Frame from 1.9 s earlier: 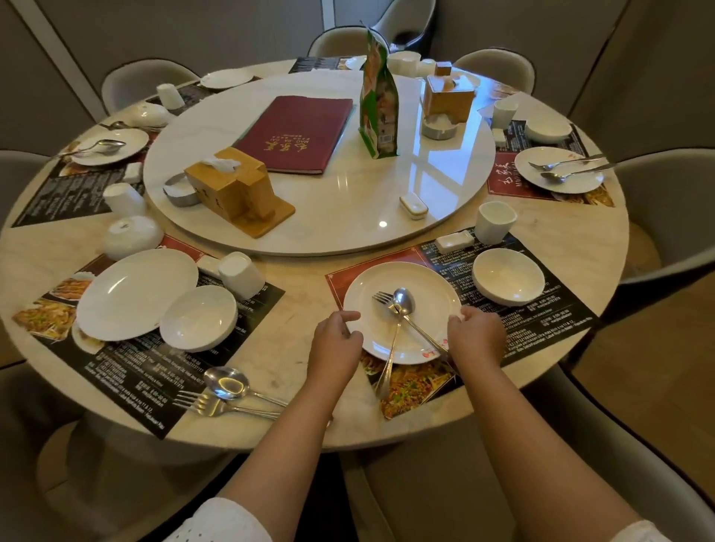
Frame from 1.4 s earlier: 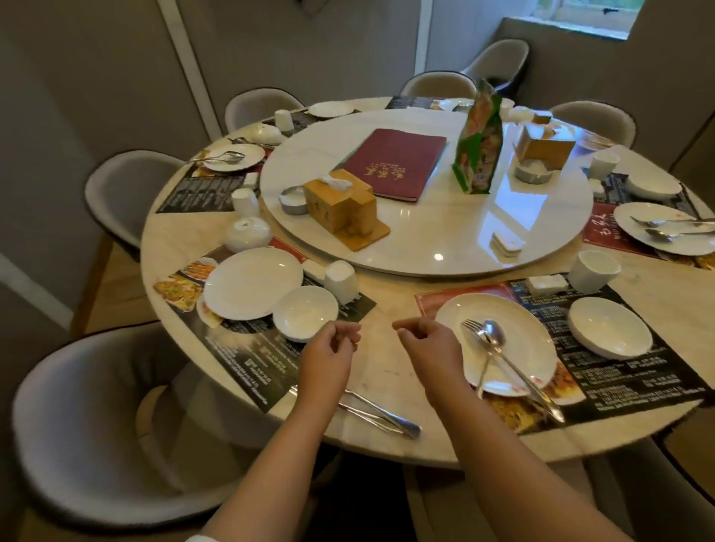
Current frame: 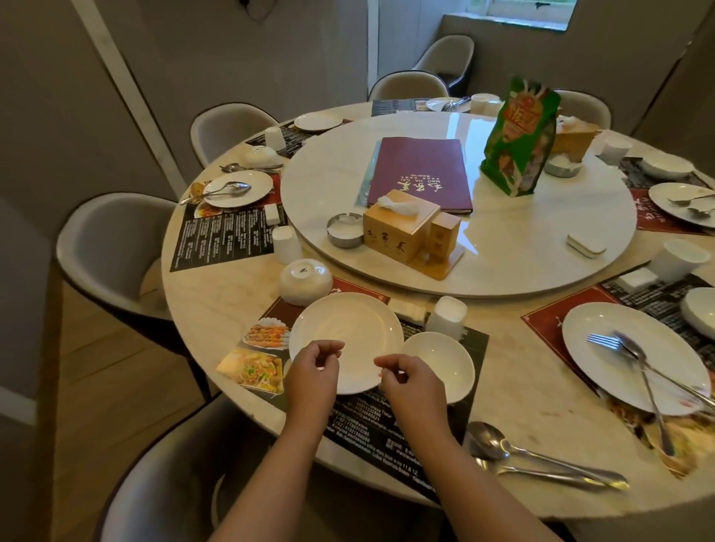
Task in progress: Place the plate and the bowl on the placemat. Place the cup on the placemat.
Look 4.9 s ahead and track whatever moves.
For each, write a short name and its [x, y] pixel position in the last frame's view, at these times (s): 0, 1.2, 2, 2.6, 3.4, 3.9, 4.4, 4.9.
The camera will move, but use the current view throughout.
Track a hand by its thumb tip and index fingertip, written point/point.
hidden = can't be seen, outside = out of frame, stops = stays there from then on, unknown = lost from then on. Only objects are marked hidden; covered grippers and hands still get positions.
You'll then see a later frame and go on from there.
white plate: [346, 339] [326, 343] [312, 335] stops
small white bowl: [440, 365] [440, 365] [440, 365] [426, 367] [403, 369] stops
white cup: [447, 318] [447, 318] [447, 318] [447, 318] [437, 321] [460, 306] [454, 321] [452, 324]
left hand: [332, 353]/[343, 343] [274, 352]/[276, 330] [289, 341]/[296, 323] [382, 348]/[398, 335] [387, 314]/[401, 304] [421, 294]/[432, 295] [435, 295]/[445, 296] [437, 315]/[448, 307]
right hand: [385, 366]/[374, 356] [336, 387]/[333, 375] [358, 378]/[353, 366] [458, 392]/[473, 359] [437, 319]/[436, 288] [456, 306]/[481, 295] [442, 336]/[465, 305] [462, 357]/[483, 321]

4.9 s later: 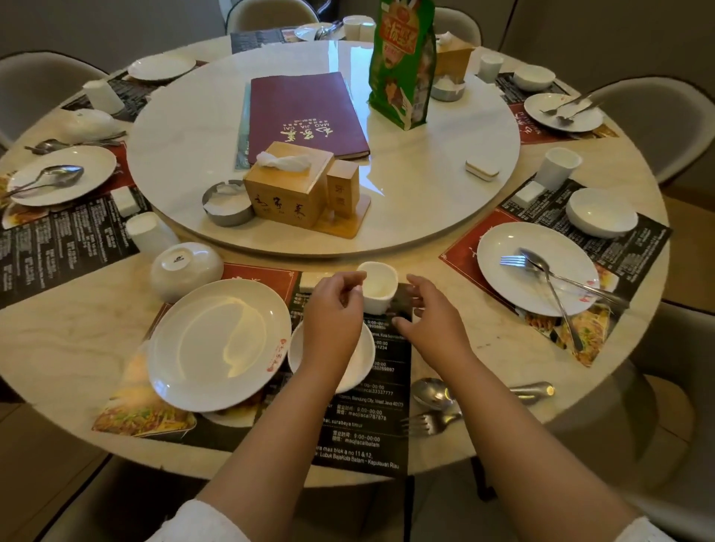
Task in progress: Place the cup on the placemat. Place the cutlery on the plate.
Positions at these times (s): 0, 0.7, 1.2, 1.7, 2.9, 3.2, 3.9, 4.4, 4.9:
white plate: [219, 343] [219, 343] [219, 343] [219, 343] [219, 343] [219, 343] [219, 343] [219, 343] [236, 340]
metal spoon: [469, 393] [473, 401] [451, 337] [279, 336] [208, 357] stops
metal fork: [449, 418] [449, 418] [449, 418] [449, 418] [449, 418] [482, 429] [325, 421] [175, 365] [175, 362]
left hand: [358, 286]/[368, 273] [422, 386]/[421, 369] [412, 312]/[411, 299] [255, 395]/[274, 402] [274, 444]/[282, 429] [342, 456]/[354, 445] [325, 432]/[333, 416] [160, 409]/[181, 393] [154, 384]/[176, 350]
right hand: [393, 320]/[407, 276] [485, 400]/[474, 381] [465, 350]/[457, 345] [271, 355]/[265, 351] [389, 430]/[383, 410] [425, 440]/[411, 412] [299, 368]/[300, 363] [197, 348]/[202, 332] [251, 395]/[257, 375]

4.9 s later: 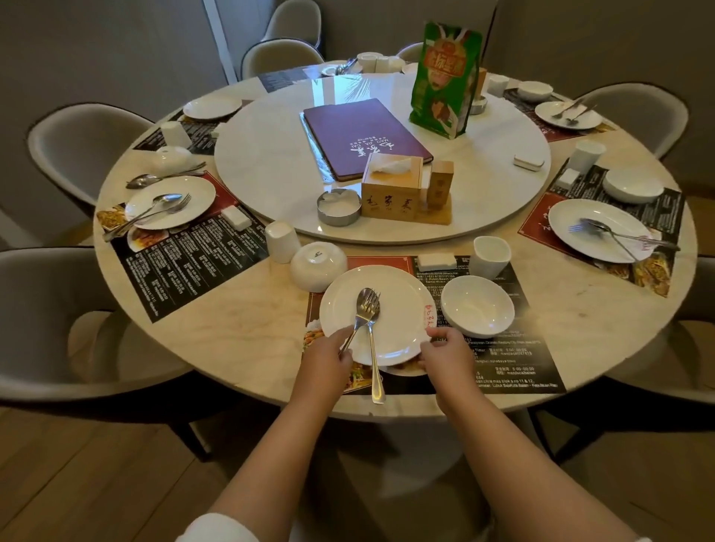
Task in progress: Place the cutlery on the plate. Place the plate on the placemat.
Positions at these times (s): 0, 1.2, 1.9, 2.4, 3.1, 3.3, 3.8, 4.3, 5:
left hand: [348, 345]/[353, 318] [340, 341]/[325, 315] [286, 333]/[291, 321] [193, 307]/[207, 304] [166, 226]/[173, 220] [149, 212]/[156, 206] [122, 193]/[126, 183] [115, 200]/[125, 192] [179, 203]/[188, 198]
right hand: [423, 345]/[426, 328] [416, 352]/[420, 335] [362, 334]/[353, 323] [256, 318]/[246, 307] [198, 229]/[192, 223] [183, 218]/[179, 211] [182, 215]/[198, 206] [186, 227]/[200, 214] [237, 220]/[242, 211]

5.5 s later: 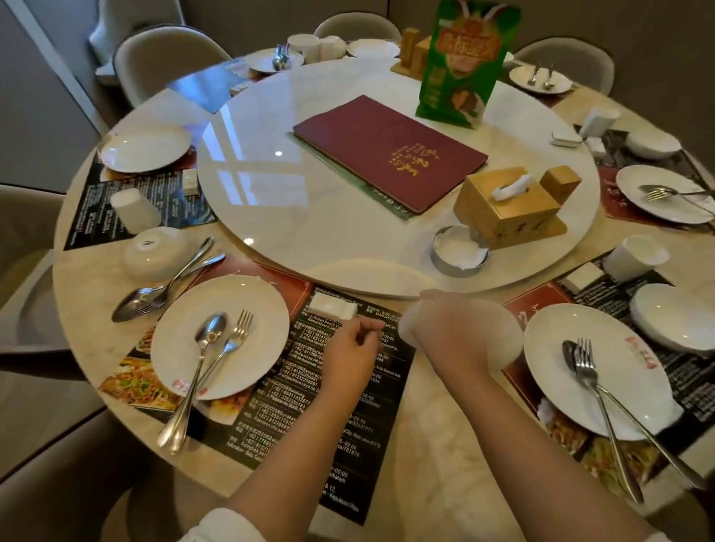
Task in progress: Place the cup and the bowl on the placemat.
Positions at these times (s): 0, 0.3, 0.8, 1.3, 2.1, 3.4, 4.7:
white cup: [416, 325] [394, 315] [385, 317] [384, 324] stops
small white bowl: [495, 334] [495, 334] [495, 334] [495, 334] [479, 327] [331, 383] [345, 385]
left hand: [374, 333]/[385, 326] [363, 316]/[377, 314] [369, 311]/[366, 293] [410, 312]/[419, 299] [432, 307]/[445, 285] [288, 374]/[288, 363] [70, 424]/[82, 408]
right hand: [417, 325]/[421, 291] [396, 323]/[417, 299] [376, 343]/[393, 308] [438, 338]/[454, 299] [460, 342]/[491, 291] [375, 386]/[363, 372] [168, 436]/[140, 427]

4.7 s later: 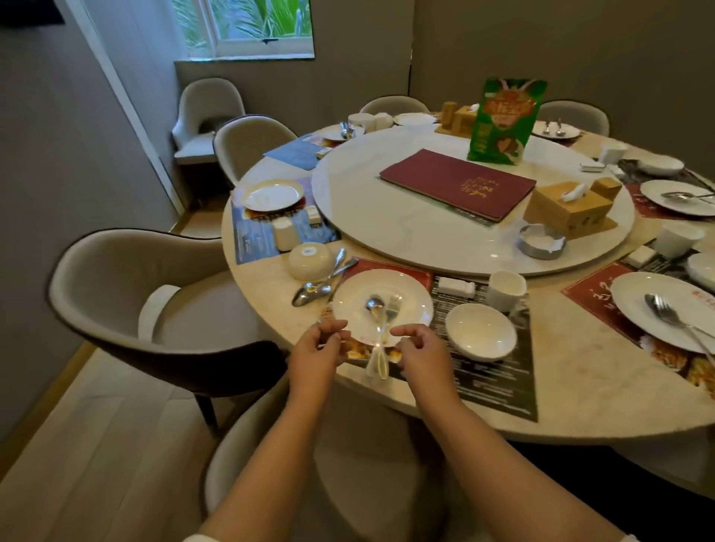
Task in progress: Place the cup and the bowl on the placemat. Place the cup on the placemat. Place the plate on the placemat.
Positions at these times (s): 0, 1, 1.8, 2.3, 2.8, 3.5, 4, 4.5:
white cup: [286, 234] [286, 234] [286, 234] [286, 234] [283, 234] [308, 216] stops
left hand: [336, 336]/[344, 325] [203, 274]/[213, 267] [203, 222]/[210, 219] [214, 209]/[220, 207] [261, 218]/[268, 216] [294, 204]/[305, 195] [290, 201]/[298, 196] [241, 198]/[243, 188]
right hand: [401, 341]/[388, 331] [265, 284]/[257, 273] [238, 239]/[234, 232] [239, 221]/[238, 215] [271, 230]/[287, 213] [290, 215]/[313, 201] [290, 218]/[310, 200] [278, 206]/[287, 207]

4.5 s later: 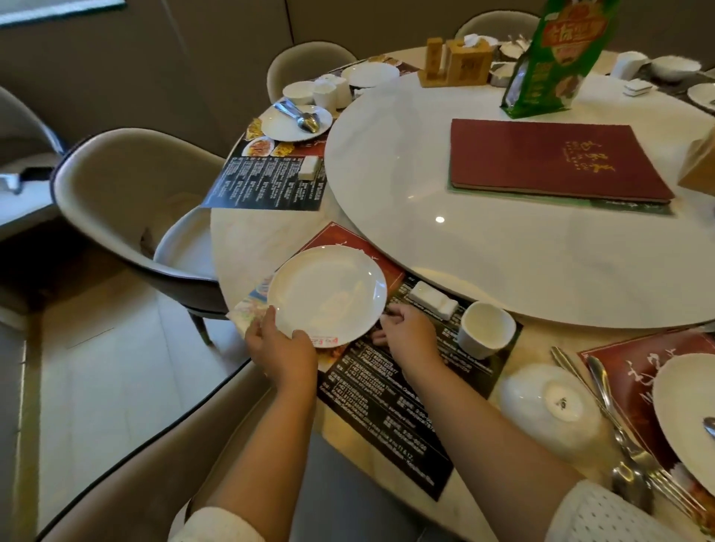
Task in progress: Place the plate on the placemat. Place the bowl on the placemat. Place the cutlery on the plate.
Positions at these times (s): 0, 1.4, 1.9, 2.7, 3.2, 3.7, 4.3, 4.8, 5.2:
small white bowl: [552, 408] [535, 401] [533, 402] [458, 392] [408, 355] stops
metal fork: [628, 441] [628, 441] [628, 441] [628, 441] [628, 441] [628, 441] [606, 413] [630, 418] [626, 418]
left hand: [294, 333]/[274, 308] [479, 407]/[494, 391] [480, 406]/[485, 384] [418, 386]/[417, 382] [369, 355]/[368, 351] [411, 425]/[408, 405] [545, 424]/[553, 413] [594, 396]/[619, 378] [592, 404]/[586, 399]
right hand: [385, 319]/[385, 307] [512, 421]/[548, 360] [506, 432]/[537, 360] [513, 387]/[508, 384] [447, 370]/[447, 349] [510, 440]/[502, 424] [617, 423]/[614, 417] [638, 416]/[637, 413] [638, 422]/[634, 412]

